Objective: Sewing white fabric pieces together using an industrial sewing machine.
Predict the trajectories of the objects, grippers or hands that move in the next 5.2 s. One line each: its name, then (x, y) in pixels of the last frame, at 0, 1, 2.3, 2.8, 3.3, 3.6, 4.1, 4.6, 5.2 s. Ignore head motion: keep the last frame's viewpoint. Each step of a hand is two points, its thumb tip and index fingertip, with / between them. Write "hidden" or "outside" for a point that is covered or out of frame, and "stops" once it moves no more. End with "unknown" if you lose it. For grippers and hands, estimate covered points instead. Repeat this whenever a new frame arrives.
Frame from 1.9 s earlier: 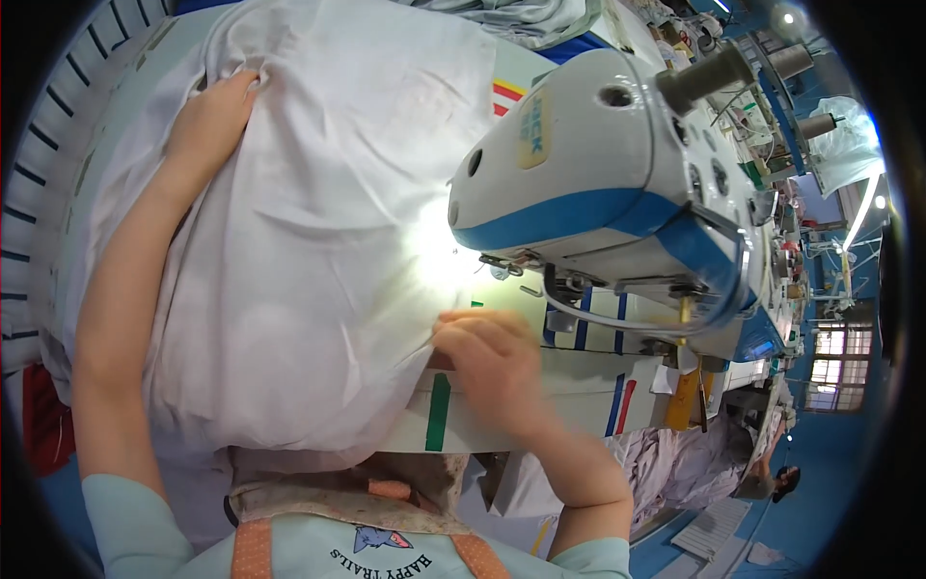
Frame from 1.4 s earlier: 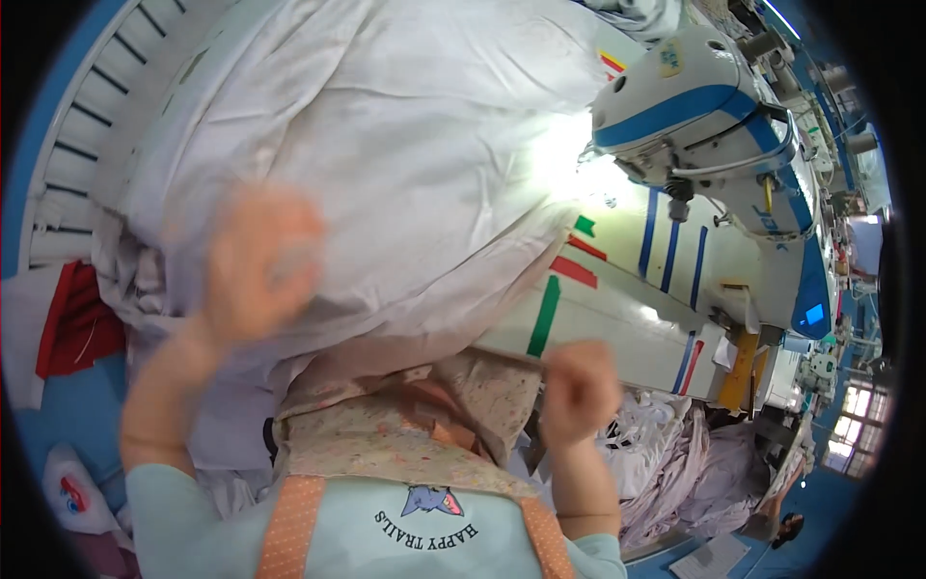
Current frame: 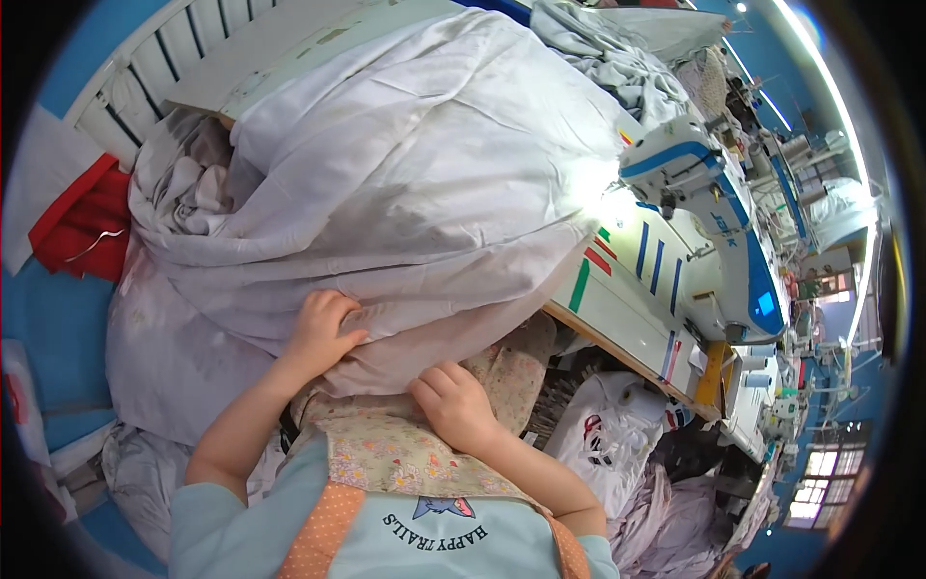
large white fabric with pale pink underside: (398, 210) (484, 243) (470, 173) (492, 167) (497, 174) (503, 171) (511, 160) (499, 158) (427, 176)
left hand: (358, 335)/(354, 307) (473, 518)/(459, 511) (403, 140)/(392, 134) (459, 111)/(455, 95) (433, 134)/(441, 113) (467, 104)/(469, 92) (504, 74)/(499, 67) (510, 58)/(509, 51) (371, 316)/(369, 287)
right hand: (424, 406)/(416, 388) (503, 471)/(507, 469) (477, 388)/(473, 384) (500, 366)/(499, 358) (522, 361)/(524, 350) (546, 344)/(552, 330) (573, 286)/(576, 273) (586, 251)/(586, 243) (577, 243)/(576, 232)

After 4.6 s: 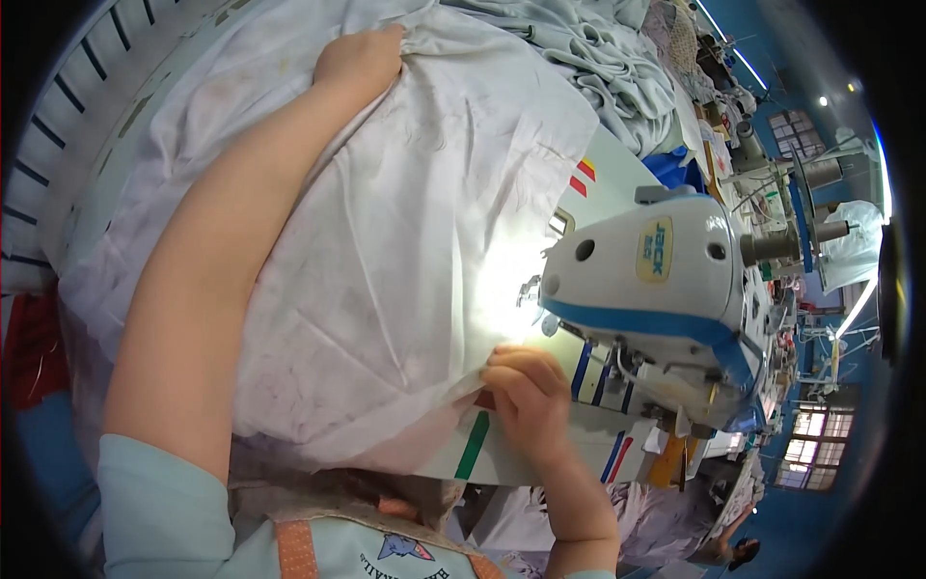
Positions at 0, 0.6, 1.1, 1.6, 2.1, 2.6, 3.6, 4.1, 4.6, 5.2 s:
large white fabric with pale pink underside: (369, 232) (251, 323) (213, 308) (218, 312) (124, 434) outside (334, 284) (347, 270) (360, 266) (379, 254)
left hand: (388, 53)/(390, 40) (255, 462)/(240, 443) (241, 446)/(233, 432) (237, 437)/(235, 428) (147, 542)/(132, 537) unknown
right hand: (492, 379)/(490, 375) (476, 380)/(468, 376) (346, 464)/(345, 462) (327, 478)/(324, 475) (272, 511)/(252, 508) outside (404, 509)/(395, 502) (403, 494)/(394, 488) (417, 498)/(410, 492) (459, 464)/(450, 457)

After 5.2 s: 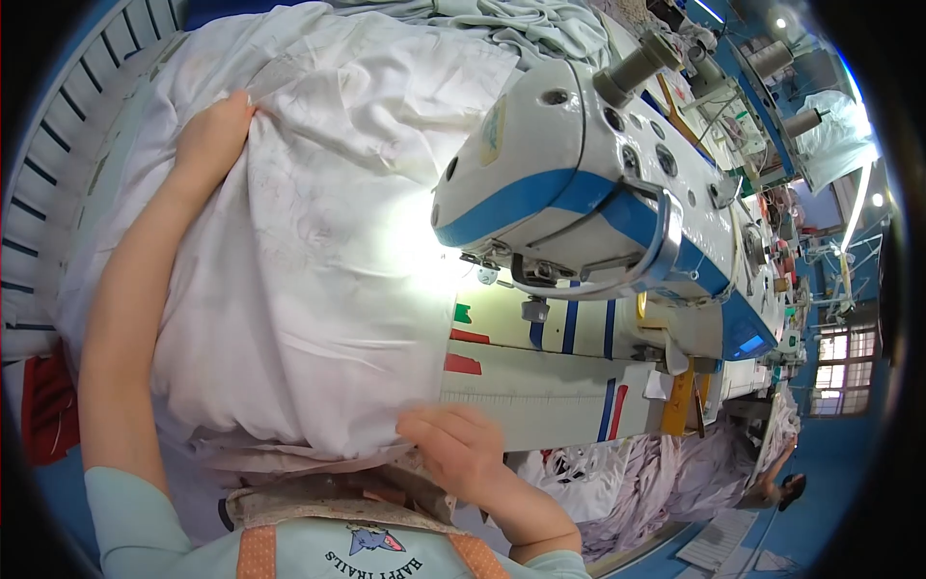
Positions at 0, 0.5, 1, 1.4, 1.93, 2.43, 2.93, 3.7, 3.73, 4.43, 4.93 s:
large white fabric with pale pink underside: (304, 239) (306, 221) (244, 259) (202, 297) (112, 379) (145, 432) (174, 521) (229, 295) (227, 294) (204, 325) (220, 313)
left hand: (251, 108)/(237, 112) (260, 73)/(254, 75) (229, 190)/(223, 131) (267, 471)/(268, 451) (174, 480)/(169, 471) (208, 419)/(173, 389) (86, 391)/(80, 371) (147, 257)/(133, 218) (161, 262)/(146, 220) (213, 440)/(210, 429) (251, 414)/(239, 402)
right hand: (423, 435)/(406, 426) (424, 371)/(410, 359) (372, 437)/(356, 413) (329, 484)/(319, 477) (246, 486)/(221, 463) unknown

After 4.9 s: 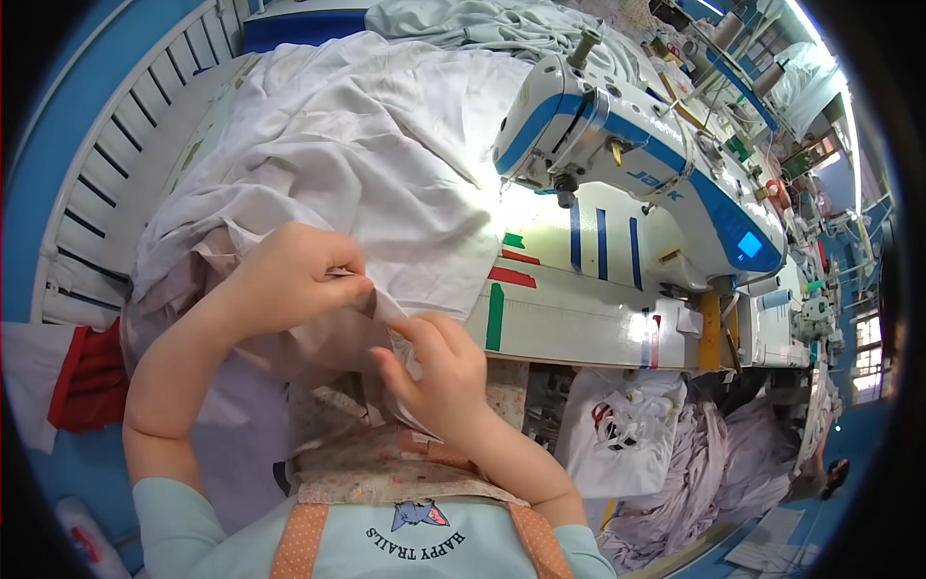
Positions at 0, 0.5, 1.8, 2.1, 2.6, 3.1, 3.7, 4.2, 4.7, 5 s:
large white fabric with pale pink underside: (347, 210) (346, 218) (329, 250) (337, 244) (339, 231) (341, 229) (336, 225) (325, 238) stops
left hand: (360, 287)/(348, 282) (325, 329)/(320, 321) (175, 316)/(146, 304) (178, 312)/(166, 305) (181, 328)/(169, 319) (187, 318)/(171, 315) (197, 336)/(184, 331) (382, 416)/(388, 378) (394, 383)/(398, 383) (384, 381)/(386, 378)
right hand: (397, 346)/(402, 329) (431, 368)/(419, 354) (393, 394)/(397, 386) (476, 390)/(480, 383) (503, 388)/(510, 384) (507, 383)/(506, 378) (522, 374)/(534, 377) (467, 390)/(473, 382) (431, 397)/(435, 380) (417, 402)/(420, 381)

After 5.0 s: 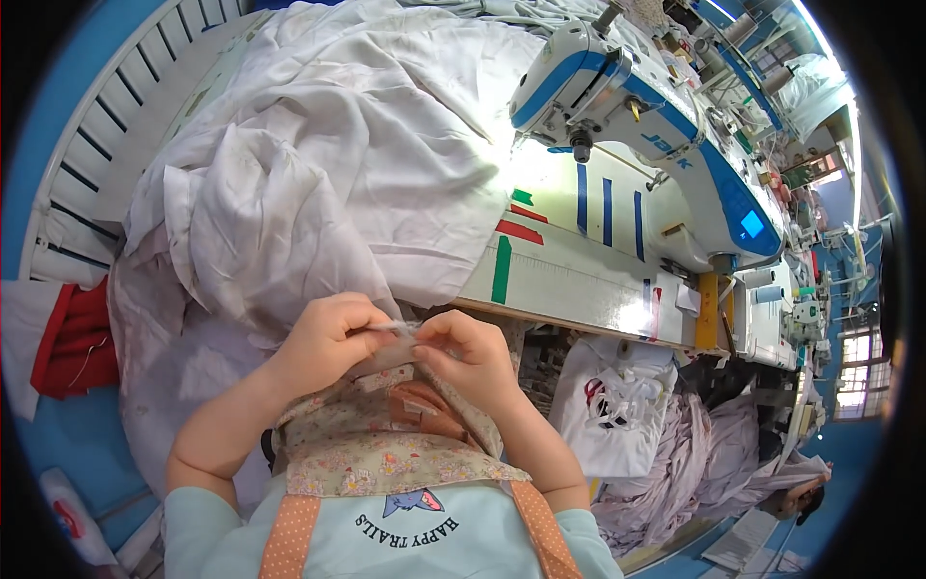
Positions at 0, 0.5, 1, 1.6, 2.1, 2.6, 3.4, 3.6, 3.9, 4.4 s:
large white fabric with pale pink underside: (333, 181) (280, 216) (152, 267) (218, 278) (340, 182) (355, 165) (377, 138) (371, 149) (374, 162) (361, 166)
right hand: (416, 356)/(421, 333) (373, 309)/(364, 295) (247, 297)/(218, 298) (519, 338)/(471, 316) (452, 396)/(446, 394) (463, 388)/(460, 384) (498, 191)/(497, 181) (525, 222)/(527, 220) (632, 288)/(630, 280) (467, 361)/(456, 350)

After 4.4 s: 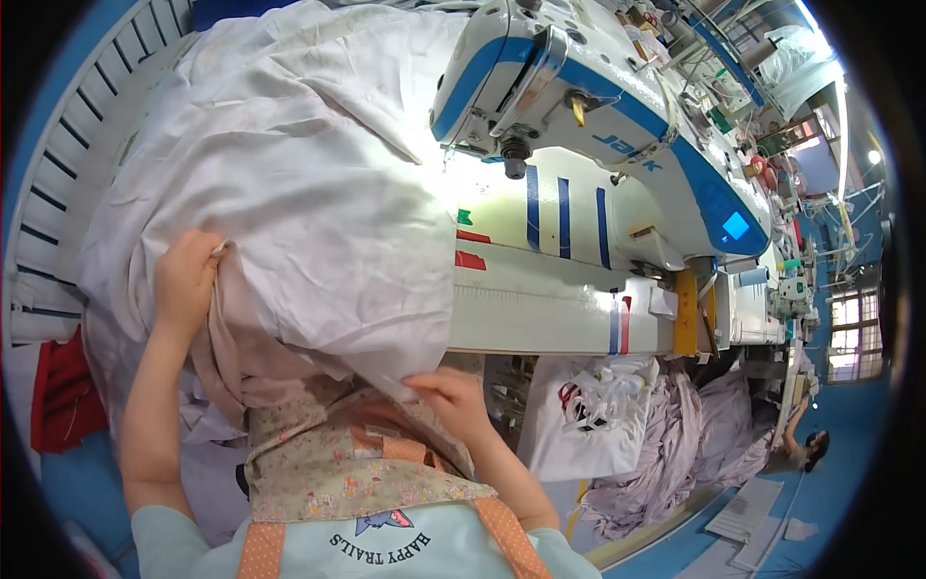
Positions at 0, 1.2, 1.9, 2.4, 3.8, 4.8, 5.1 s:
large white fabric with pale pink underside: (282, 203) (301, 184) (315, 175) (300, 167) (97, 345) (278, 207) (290, 197)
left hand: (216, 251)/(216, 246) (223, 215)/(227, 211) (250, 136)/(253, 128) (257, 104)/(258, 100) unknown
right hand: (422, 391)/(408, 382) (454, 394)/(430, 391) (453, 289)/(432, 281) (464, 227)/(447, 218) (211, 387)/(185, 382) (409, 428)/(407, 419) (412, 418)/(407, 411)

